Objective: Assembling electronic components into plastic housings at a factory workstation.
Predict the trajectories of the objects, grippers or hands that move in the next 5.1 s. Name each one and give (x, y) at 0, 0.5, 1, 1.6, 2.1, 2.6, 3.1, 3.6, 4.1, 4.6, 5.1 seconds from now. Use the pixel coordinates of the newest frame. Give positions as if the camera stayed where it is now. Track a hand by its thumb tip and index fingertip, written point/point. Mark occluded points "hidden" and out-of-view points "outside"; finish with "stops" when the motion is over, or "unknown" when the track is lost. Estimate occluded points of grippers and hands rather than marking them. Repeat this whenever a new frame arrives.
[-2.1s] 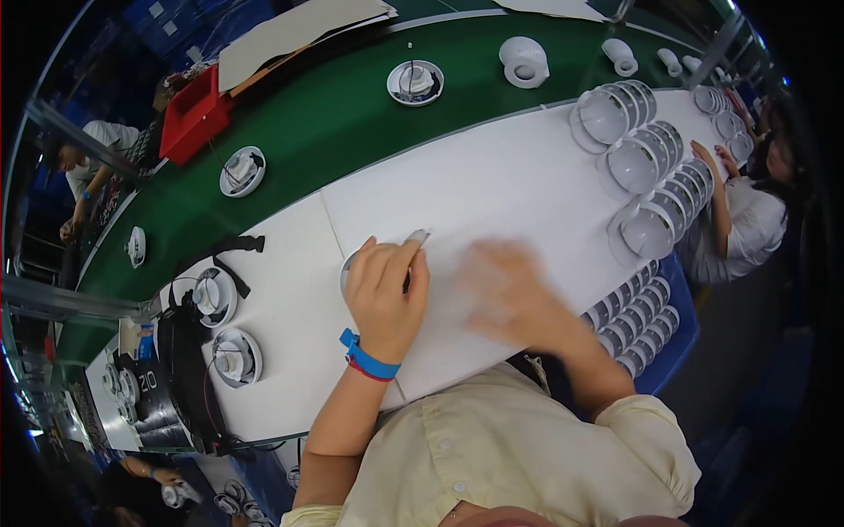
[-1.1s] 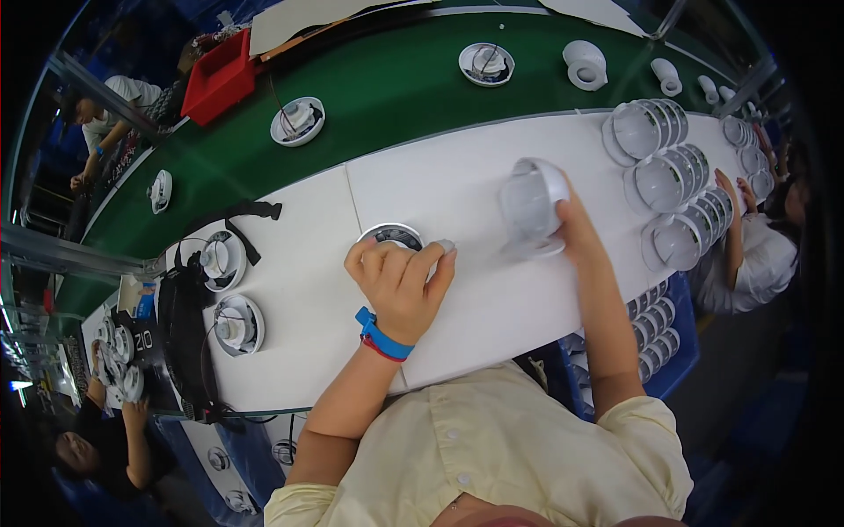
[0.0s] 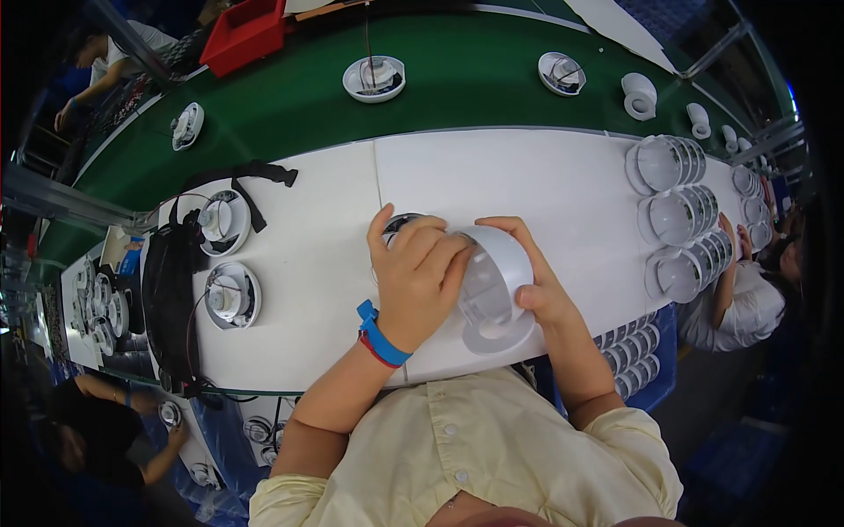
round white speaker base with wires: (409, 245) (409, 245) (420, 247) (420, 247) (425, 248) (425, 251) (423, 244) (421, 244) (412, 219) (402, 224) (397, 205)
white plastic dome housing: (493, 282) (499, 241) (501, 236) (501, 236) (501, 236) (501, 236) (501, 236) (501, 236) (501, 236) (495, 220) (489, 204)
left hand: (456, 252)/(460, 251) (374, 262)/(339, 229) (404, 275)/(376, 233) (408, 279)/(388, 238) (426, 282)/(401, 236) (422, 284)/(394, 235) (423, 278)/(393, 233) (423, 280)/(386, 235) (407, 250)/(371, 199) (403, 259)/(385, 210) (400, 240)/(384, 200)
right hand: (512, 299)/(481, 223) (478, 280)/(518, 204) (488, 314)/(504, 295) (432, 293)/(438, 280) (437, 288)/(438, 282) (440, 286)/(444, 284) (440, 286)/(441, 275) (440, 287)/(441, 278) (434, 230)/(430, 214) (438, 247)/(433, 211) (477, 248)/(515, 161)

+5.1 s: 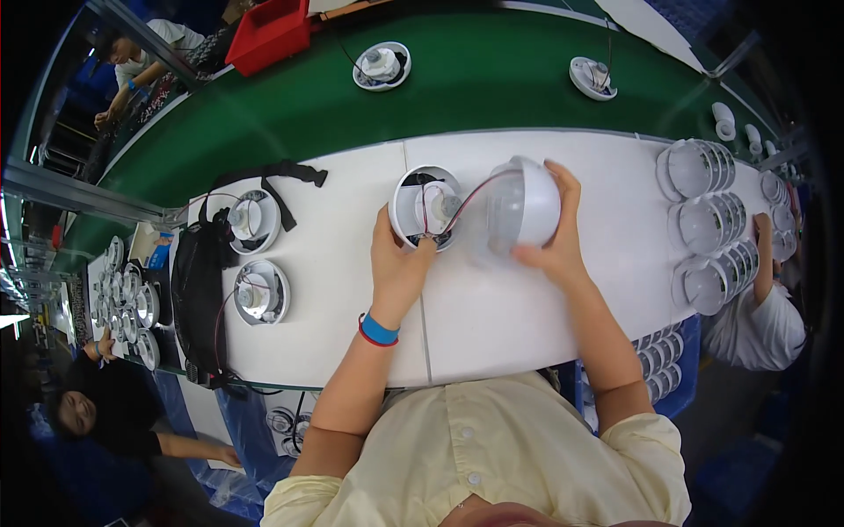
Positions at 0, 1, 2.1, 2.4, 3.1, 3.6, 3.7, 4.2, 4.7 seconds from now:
round white speaker base with wires: (429, 207) (418, 243) (410, 222) (405, 55) (449, 53) stops
white plastic dome housing: (520, 211) (432, 241) (425, 224) (404, 58) (450, 58) stops
round white speaker base with wires: (252, 221) (252, 221) (252, 221) (252, 221) (268, 224) (423, 252) (435, 257) (443, 260) (435, 254)
left hand: (431, 242)/(415, 202) (366, 219)/(410, 188) (363, 193)/(420, 196) (399, 207)/(359, 185) (365, 250)/(373, 229) (420, 266)/(409, 238) (434, 277)/(422, 247) (447, 293)/(420, 247) (433, 294)/(410, 246)
right hand: (506, 255)/(546, 166) (431, 271)/(452, 203) (437, 185)/(430, 183) (397, 42)/(431, 31) (294, 194)/(271, 192) (467, 274)/(475, 238) (475, 286)/(486, 262) (472, 294)/(464, 284) (457, 278)/(466, 275)

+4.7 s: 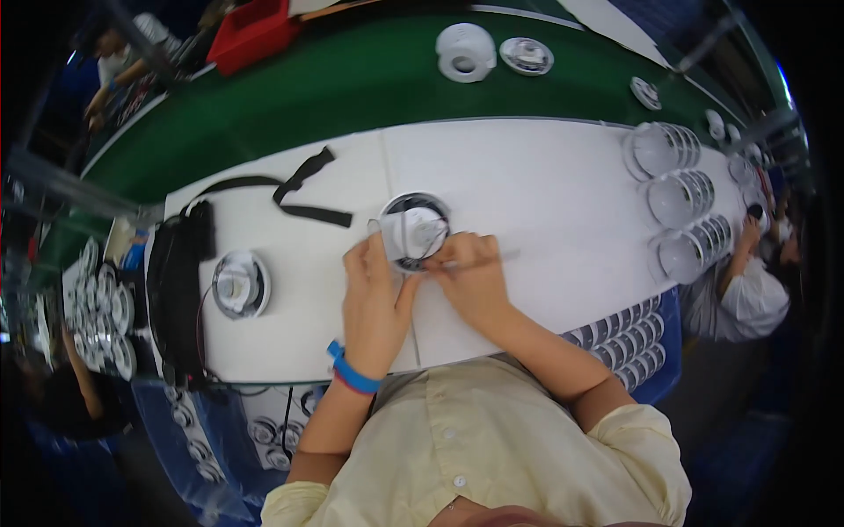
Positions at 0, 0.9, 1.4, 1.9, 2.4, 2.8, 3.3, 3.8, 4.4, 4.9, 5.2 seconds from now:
round white speaker base with wires: (414, 232) (414, 227) (414, 227) (414, 227) (414, 227) (414, 227) (414, 227) (414, 227) (417, 235) (425, 246) (426, 237)
white plastic dome housing: (677, 257) (669, 255) (633, 240) (627, 251) (627, 252) (565, 249) (500, 272) (496, 282) (514, 242) (484, 261) (491, 258)
left hand: (413, 276)/(388, 228) (478, 288)/(499, 272) (445, 232)/(452, 219) (418, 237)/(422, 229) (429, 241)/(430, 235) (446, 237)/(440, 234) (464, 238)/(457, 231) (452, 240)/(452, 237) (397, 266)/(376, 233) (416, 267)/(406, 217) (420, 262)/(408, 209)
right hand: (435, 263)/(443, 257) (690, 249)/(695, 235) (637, 254)/(662, 219) (694, 265)/(707, 266) (663, 255)/(679, 234) (577, 281)/(596, 215) (551, 252)/(486, 212) (515, 284)/(478, 212) (492, 259)/(516, 192) (486, 281)/(497, 200) (493, 273)/(504, 199)

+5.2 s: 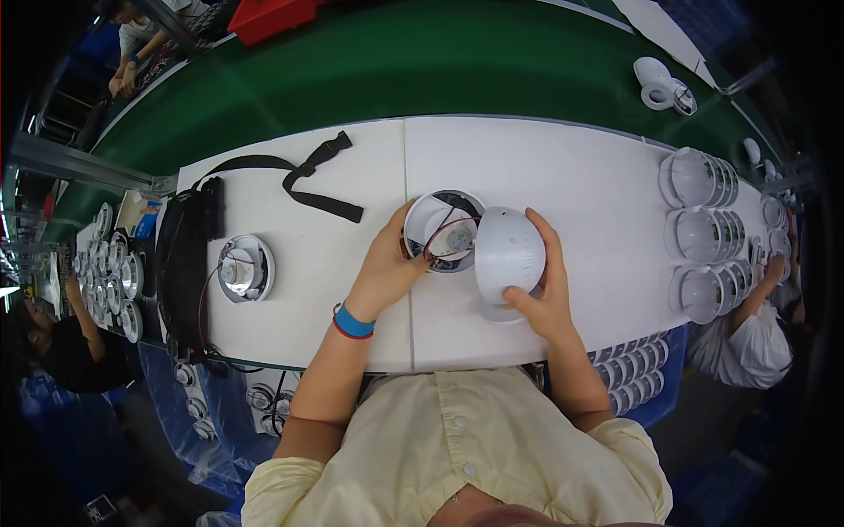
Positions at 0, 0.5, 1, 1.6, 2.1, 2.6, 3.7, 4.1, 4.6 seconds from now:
round white speaker base with wires: (444, 231) (438, 218) (445, 248) (469, 159) (560, 59) stops
white plastic dome housing: (508, 260) (474, 232) (461, 250) (478, 161) (560, 61) stops
round white speaker base with wires: (245, 269) (245, 269) (245, 269) (245, 269) (245, 269) (346, 268) (406, 245) (401, 239) (401, 239)
white plastic dome housing: (686, 179) (686, 179) (686, 179) (686, 179) (686, 179) (686, 179) (685, 179) (605, 174) (553, 124)
left hand: (432, 263)/(426, 204) (452, 252)/(418, 192) (384, 230)/(441, 190) (375, 209)/(423, 201) (264, 296)/(285, 291) (308, 264)/(323, 256) (460, 257)/(475, 252) (454, 249)/(445, 261) (441, 251)/(433, 257)
right hand: (503, 292)/(529, 210) (452, 268)/(515, 198) (436, 301)/(497, 214) (479, 140)/(485, 127) (415, 37)/outside (345, 232)/(331, 234) (701, 180)/(708, 157) (619, 196)/(637, 154) (580, 128)/(588, 110)

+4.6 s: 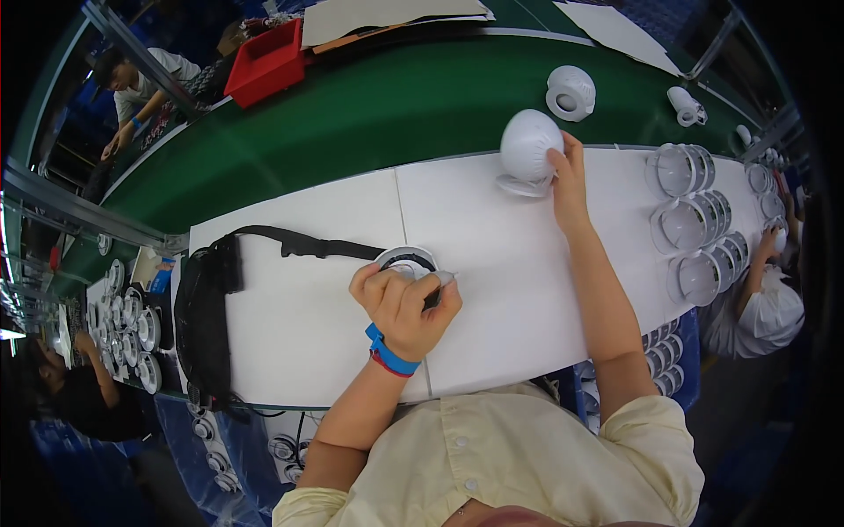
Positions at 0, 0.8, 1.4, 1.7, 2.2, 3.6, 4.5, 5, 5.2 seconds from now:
round white speaker base with wires: (406, 275) (406, 275) (406, 275) (406, 275) (406, 275) (437, 280) (434, 270) (419, 264) (409, 251)
white plastic dome housing: (530, 152) (537, 196) (526, 179) (478, 275) (477, 296) (472, 231) stops
left hand: (444, 280)/(437, 285) (442, 284)/(434, 286) (442, 278)/(434, 279) (440, 272)/(435, 270) (452, 273)/(448, 267) (438, 311)/(408, 266) (444, 313)/(405, 259) (413, 290)/(376, 246) (403, 281)/(378, 234)
right hand: (553, 150)/(560, 132) (531, 242)/(528, 220) (507, 199)/(552, 147) (518, 288)/(469, 220) (504, 319)/(462, 242) (455, 315)/(461, 305) (476, 297)/(467, 290) (446, 321)/(449, 304) (516, 263)/(519, 217)

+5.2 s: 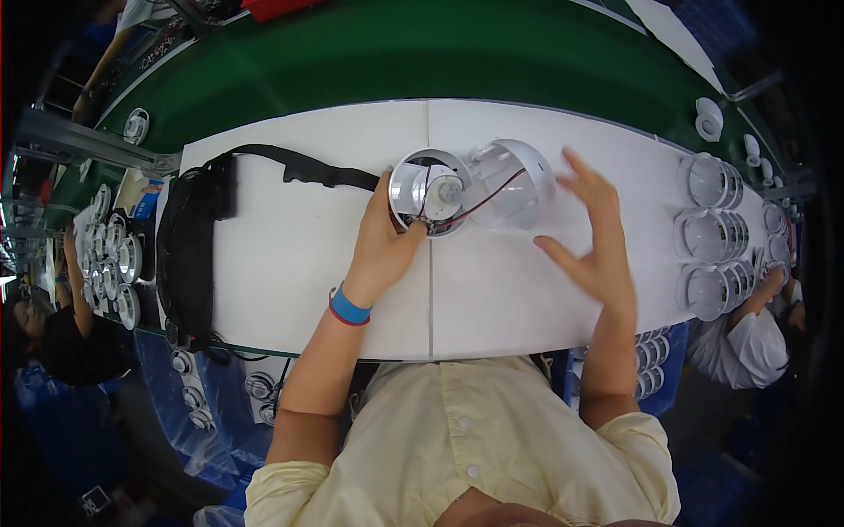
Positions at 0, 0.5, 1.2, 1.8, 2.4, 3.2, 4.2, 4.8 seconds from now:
round white speaker base with wires: (430, 192) (417, 175) (423, 219) (434, 203) (488, 16) (508, 51) stops
white plastic dome housing: (510, 183) (474, 188) (438, 221) (444, 206) (491, 18) (511, 53) stops
round white speaker base with wires: hidden hidden hidden hidden hidden (328, 348) (292, 380) (262, 310)
round white speaker base with wires: hidden hidden hidden hidden hidden (258, 395) (279, 345) (272, 186)
left hand: (417, 224)/(396, 169) (427, 207)/(397, 159) (367, 189)/(415, 159) (373, 177)/(433, 177) unknown
right hand: (549, 230)/(567, 181) (447, 234)/(507, 152) (425, 262)/(471, 182) (460, 172)/(436, 159) outside (219, 377)/(205, 381) (279, 346)/(283, 339) (281, 191)/(267, 170)

